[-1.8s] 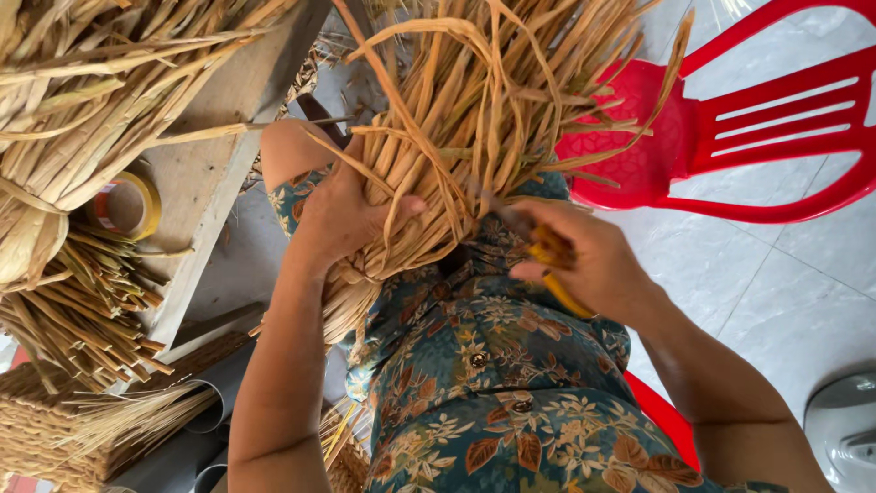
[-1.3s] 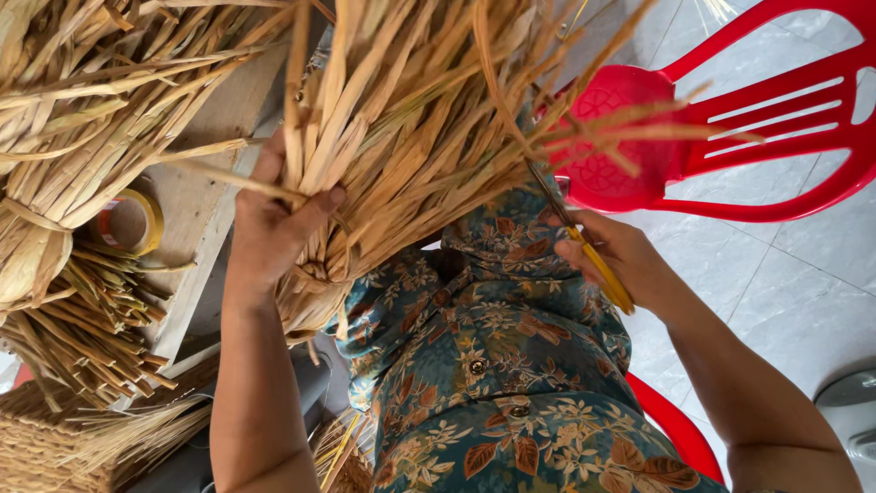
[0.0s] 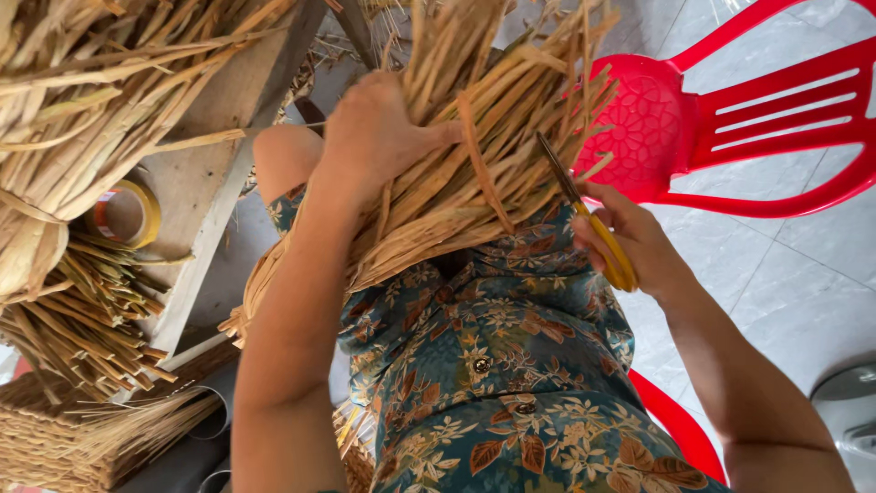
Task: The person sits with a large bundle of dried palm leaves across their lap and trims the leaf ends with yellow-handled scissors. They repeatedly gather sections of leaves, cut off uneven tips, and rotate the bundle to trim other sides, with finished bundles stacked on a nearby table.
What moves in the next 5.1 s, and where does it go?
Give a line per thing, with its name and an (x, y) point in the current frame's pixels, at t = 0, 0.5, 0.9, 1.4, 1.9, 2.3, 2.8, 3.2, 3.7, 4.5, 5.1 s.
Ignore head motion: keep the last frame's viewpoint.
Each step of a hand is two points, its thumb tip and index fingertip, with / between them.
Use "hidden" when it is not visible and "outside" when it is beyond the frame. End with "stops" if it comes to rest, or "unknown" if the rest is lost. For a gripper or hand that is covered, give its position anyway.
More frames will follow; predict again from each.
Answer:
bundle of dried palm leaves: (438, 178) (431, 180) (427, 183) (426, 192) (427, 189) (427, 194) stops
yellow-handled scissors: (583, 212) (652, 213) (561, 217) (571, 179) (571, 179) (602, 198) (634, 199) (579, 182) (592, 180) (607, 170) (624, 187)
left hand: (459, 122)/(399, 85) (389, 108)/(400, 81) (395, 122)/(402, 106) (397, 148)/(399, 133) (408, 149)/(408, 137) (407, 145)/(424, 132) (435, 143)/(437, 140) (445, 150)/(443, 145) (427, 155)/(423, 139) (442, 169)/(440, 150) (439, 144)/(448, 154)
right hand: (582, 224)/(573, 188) (647, 237)/(645, 185) (551, 253)/(553, 190) (550, 214)/(553, 145) (555, 203)/(552, 152) (567, 236)/(586, 157) (578, 227)/(620, 149) (543, 215)/(564, 144) (559, 215)/(578, 151) (581, 203)/(588, 148) (584, 218)/(610, 161)

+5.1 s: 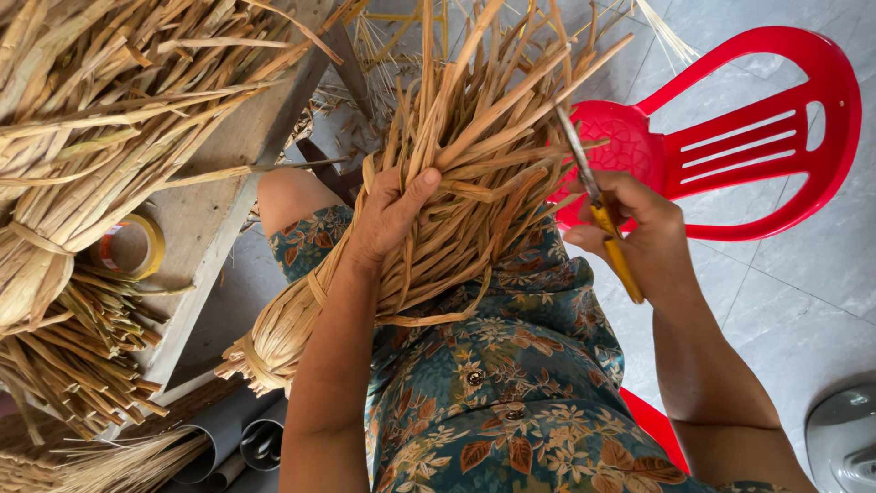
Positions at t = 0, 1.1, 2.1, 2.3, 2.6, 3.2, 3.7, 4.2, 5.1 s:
yellow-handled scissors: (600, 210) (562, 223) (634, 182) (635, 174) (653, 174) (633, 148) (635, 122) (781, 184) (543, 232)
left hand: (433, 175)/(441, 185) (452, 183)/(456, 164) (469, 197)/(477, 165) (474, 200)/(485, 168) (477, 203)/(489, 171) (479, 223)/(495, 191) (486, 229)/(506, 201) (499, 231)/(525, 204) (444, 156)/(424, 175)
right hand: (566, 238)/(586, 186) (531, 251)/(555, 196) (600, 203)/(608, 169) (602, 194)/(610, 163) (628, 183)/(623, 177) (611, 169)/(604, 148) (613, 136)/(610, 124) (718, 165)/(750, 124) (523, 241)/(530, 197)

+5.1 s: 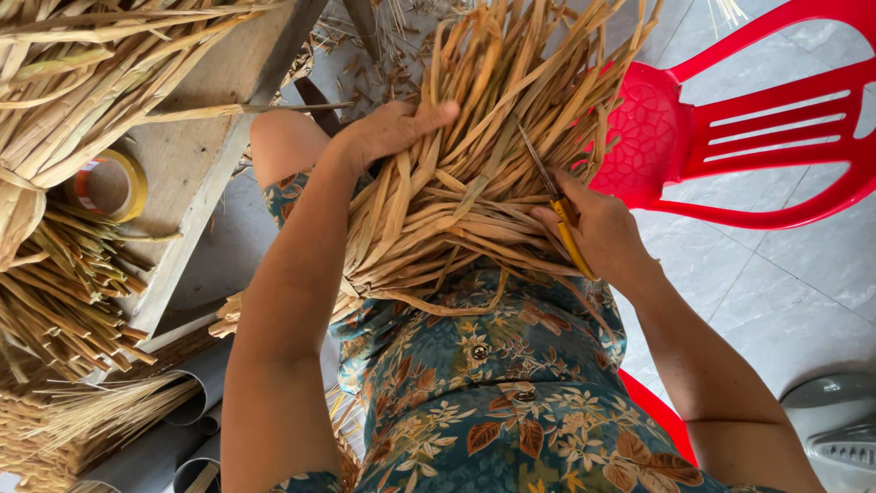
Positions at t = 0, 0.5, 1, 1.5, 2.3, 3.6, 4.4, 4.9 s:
yellow-handled scissors: (560, 205) (564, 214) (708, 163) (701, 44) (572, 216) (561, 200) (599, 173) (649, 174)
left hand: (460, 111)/(435, 131) (426, 117)/(424, 79) (461, 130)/(448, 88) (444, 139)/(426, 80) (441, 137)/(414, 77) (417, 128)/(413, 88) (455, 155)/(446, 117) (461, 156)/(454, 120)
right hand: (537, 214)/(550, 166) (541, 223)/(557, 168) (642, 183)/(680, 143) (633, 55)/(669, 37) (537, 236)/(557, 169) (528, 223)/(549, 158) (561, 201)/(586, 137) (595, 195)/(632, 133)

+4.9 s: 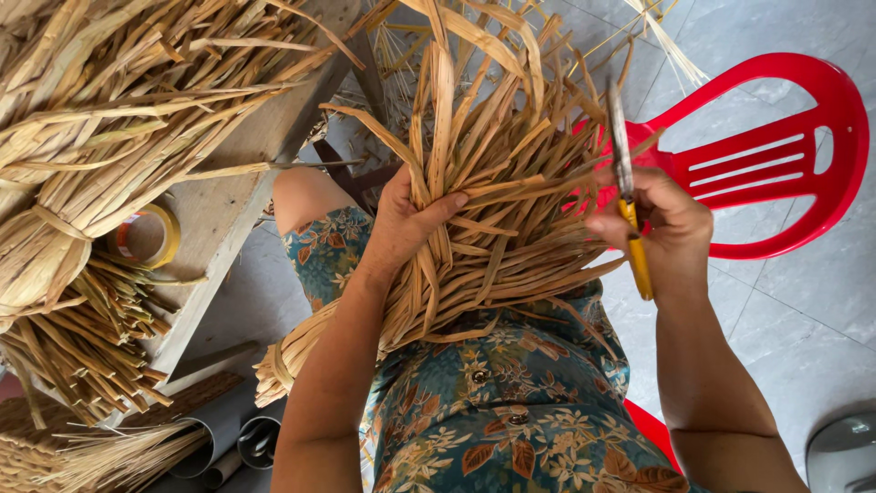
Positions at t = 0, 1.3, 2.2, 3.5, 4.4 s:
yellow-handled scissors: (627, 205) (588, 210) (626, 201) (624, 208) (697, 169)
left hand: (462, 198)/(455, 168) (462, 207)/(461, 196) (445, 214)/(447, 197) (463, 220)/(469, 207) (468, 239)/(469, 229)
right hand: (582, 226)/(608, 172) (557, 233)/(564, 198) (588, 221)/(596, 181) (591, 235)/(595, 192) (664, 181)/(669, 161)

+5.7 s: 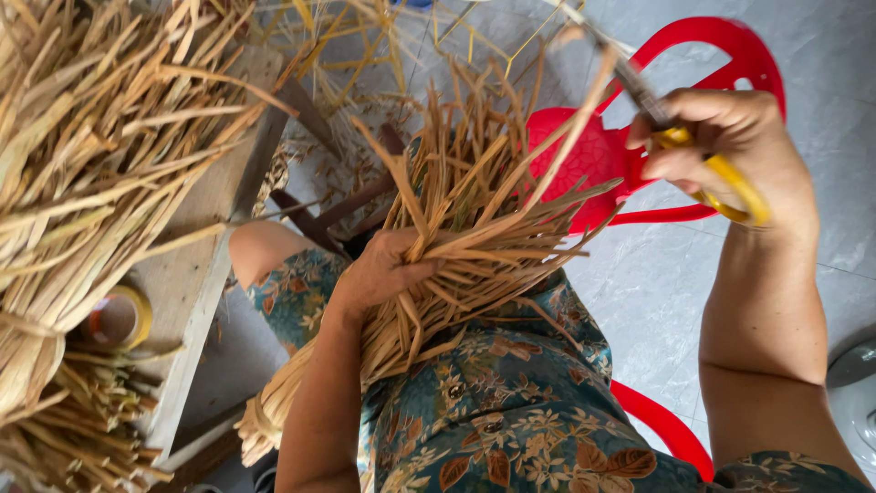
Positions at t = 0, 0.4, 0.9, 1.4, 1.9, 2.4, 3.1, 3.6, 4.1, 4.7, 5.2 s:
yellow-handled scissors: (671, 133) (665, 197) (501, 203) (514, 215) (535, 208) (571, 188) (519, 223) (529, 236) (568, 199) (523, 222) (576, 190)
left hand: (438, 266)/(447, 238) (447, 238)/(426, 196) (428, 203)/(414, 158) (410, 195)/(416, 177) (407, 207)/(414, 189) (414, 214)/(407, 185) (357, 199)/(259, 173) (415, 198)/(414, 186) (398, 195)/(402, 184) (383, 190)/(404, 188) (419, 214)/(403, 185)
right hand: (648, 169)/(646, 133) (605, 233)/(611, 183) (479, 214)/(477, 199) (497, 238)/(491, 204) (514, 242)/(506, 192) (533, 215)/(543, 154) (500, 251)/(504, 191) (517, 266)/(516, 216) (541, 235)/(546, 171) (504, 252)/(508, 192) (545, 215)/(565, 169)

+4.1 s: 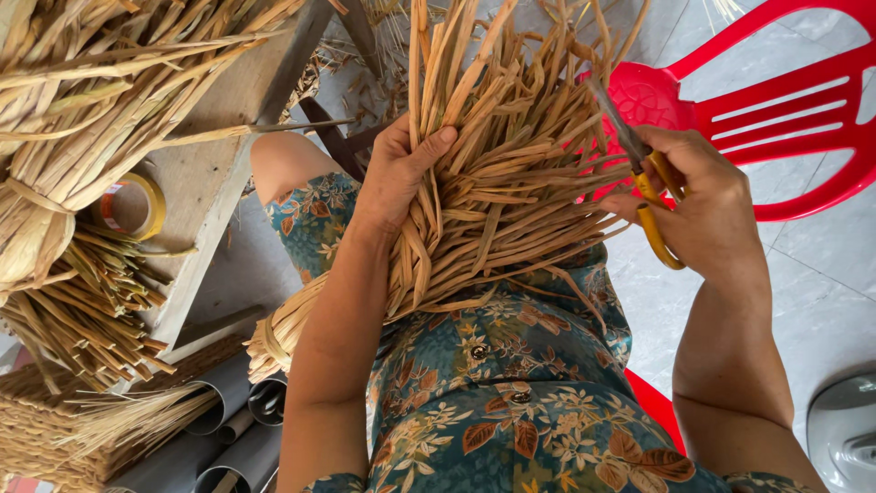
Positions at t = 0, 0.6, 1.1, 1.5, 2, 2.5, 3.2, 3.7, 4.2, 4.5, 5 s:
yellow-handled scissors: (645, 174) (585, 190) (654, 165) (597, 190) (542, 195) (538, 196) (568, 183) (569, 212) (591, 229) (619, 244) (585, 200)
left hand: (450, 130)/(455, 119) (434, 121)/(456, 124) (470, 157)/(457, 121) (434, 134)/(443, 122) (453, 148)/(457, 130) (445, 136)/(457, 134) (436, 127)/(419, 107) (490, 133)/(477, 91) (491, 149)/(485, 132) (476, 139)/(484, 144) (483, 153)/(483, 146)
right hand: (601, 208)/(628, 136) (554, 218)/(577, 152) (609, 186)/(648, 137) (566, 220)/(583, 159) (515, 225)/(531, 161) (507, 222)/(524, 160) (539, 207)/(554, 174) (547, 229)/(570, 208) (567, 244)/(572, 215) (596, 265)/(598, 224) (553, 227)/(572, 176)

